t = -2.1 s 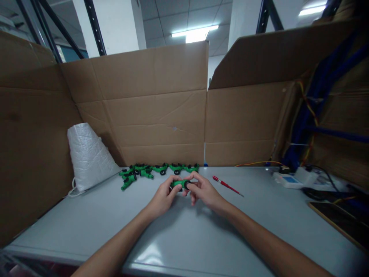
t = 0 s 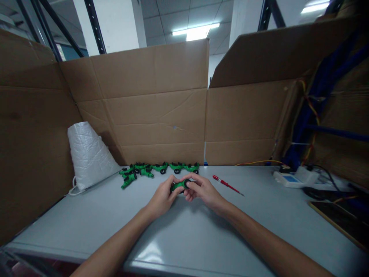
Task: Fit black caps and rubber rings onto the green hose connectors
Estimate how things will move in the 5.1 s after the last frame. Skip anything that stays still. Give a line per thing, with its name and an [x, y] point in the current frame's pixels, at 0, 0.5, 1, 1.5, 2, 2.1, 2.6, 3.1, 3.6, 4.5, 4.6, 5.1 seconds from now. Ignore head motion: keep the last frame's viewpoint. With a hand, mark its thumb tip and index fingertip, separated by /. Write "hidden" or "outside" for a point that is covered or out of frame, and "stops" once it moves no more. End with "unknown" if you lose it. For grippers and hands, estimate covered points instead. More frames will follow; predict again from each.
green Y-shaped hose connector with black fittings: [180, 185] [180, 184] [181, 184] [181, 184] [181, 185] [181, 185] [179, 180] [175, 175] [179, 179] [179, 182] stops
left hand: [183, 188]/[181, 188] [183, 187]/[180, 187] [183, 187]/[181, 186] [185, 190]/[181, 186] [184, 189]/[180, 186] [185, 190]/[180, 187] [181, 183]/[180, 179] [175, 176]/[175, 170] [177, 178]/[178, 171] [179, 179]/[179, 178] [179, 179]/[179, 178] [180, 181]/[180, 181]
right hand: [186, 183]/[182, 182] [185, 183]/[180, 182] [186, 183]/[181, 182] [187, 184]/[182, 185] [186, 184]/[180, 186] [186, 185]/[181, 186] [189, 178]/[184, 175] [188, 185]/[185, 180] [188, 184]/[185, 179] [184, 187]/[183, 181] stops

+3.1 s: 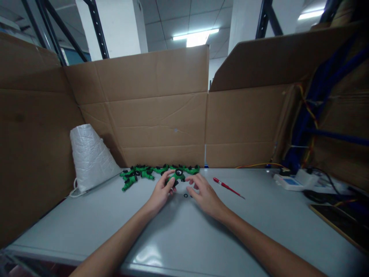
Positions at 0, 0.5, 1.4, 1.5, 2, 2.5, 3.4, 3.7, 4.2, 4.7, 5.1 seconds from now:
green Y-shaped hose connector with black fittings: [176, 177] [180, 181] [180, 184] [180, 184] [180, 185] [180, 185] [175, 181] [175, 181] [167, 174] stops
left hand: [176, 178]/[176, 172] [178, 180]/[179, 173] [180, 181]/[179, 180] [180, 181]/[180, 180] [181, 183]/[180, 183] [182, 184]/[182, 181] [174, 175]/[173, 172] [174, 175]/[171, 171] [165, 171]/[161, 170] stops
right hand: [189, 187]/[186, 182] [189, 186]/[186, 181] [185, 189]/[184, 183] [185, 189]/[184, 183] [186, 188]/[184, 184] [187, 187]/[184, 182] [185, 190]/[183, 185] [187, 189]/[185, 187] [192, 194]/[191, 197] [192, 194]/[192, 196] [189, 192]/[188, 195]

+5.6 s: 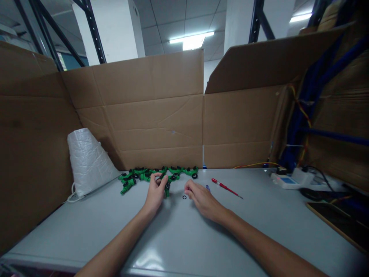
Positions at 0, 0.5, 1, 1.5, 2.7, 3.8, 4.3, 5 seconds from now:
green Y-shaped hose connector with black fittings: [168, 180] [169, 181] [173, 186] [178, 191] stops
left hand: [168, 175]/[163, 175] [169, 176]/[163, 176] [173, 180]/[167, 179] [181, 188]/[173, 186] [184, 190]/[176, 188] [183, 189]/[183, 187] [181, 186]/[181, 185] [179, 185]/[180, 185]
right hand: [188, 191]/[187, 195] [188, 192]/[184, 192] [191, 187]/[189, 189] [189, 188]/[188, 189] [189, 186]/[189, 188] [190, 183]/[190, 186] stops

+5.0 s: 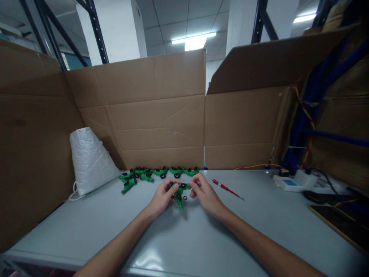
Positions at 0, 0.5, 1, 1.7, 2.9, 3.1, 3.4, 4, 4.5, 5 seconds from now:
right hand: [190, 181]/[192, 185] [190, 183]/[188, 187] [190, 183]/[188, 188] [189, 183]/[189, 183] [188, 185]/[186, 184] [188, 185]/[185, 185] [188, 186]/[184, 185] [188, 189]/[183, 185] [188, 189]/[183, 187] [187, 188]/[188, 194]

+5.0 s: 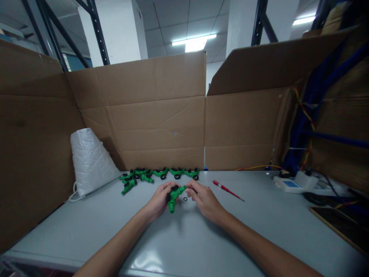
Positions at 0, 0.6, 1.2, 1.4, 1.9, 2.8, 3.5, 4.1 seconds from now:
left hand: [178, 186]/[179, 189] [177, 186]/[179, 189] [177, 184]/[179, 188] [176, 185]/[178, 188] [176, 184]/[179, 188] [177, 184]/[179, 189] [177, 184]/[179, 189] [180, 185]/[184, 198]
right hand: [188, 190]/[189, 195] [189, 190]/[185, 191] [188, 191]/[183, 190] [187, 192]/[182, 189] [186, 193]/[183, 194] [186, 192]/[188, 200] [186, 192]/[183, 194] [187, 189]/[186, 195]

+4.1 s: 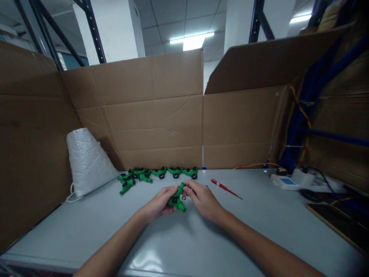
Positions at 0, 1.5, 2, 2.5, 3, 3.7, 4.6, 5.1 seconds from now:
green Y-shaped hose connector with black fittings: [176, 199] [170, 188] [172, 189] [170, 186] [170, 186] [167, 184] stops
left hand: [178, 184]/[183, 197] [175, 179]/[171, 190] [178, 183]/[175, 187] [174, 179]/[173, 184] [172, 178]/[171, 186] [170, 175]/[170, 186] [168, 175]/[167, 187] [167, 174]/[167, 188]
right hand: [185, 188]/[185, 194] [184, 201]/[185, 204] stops

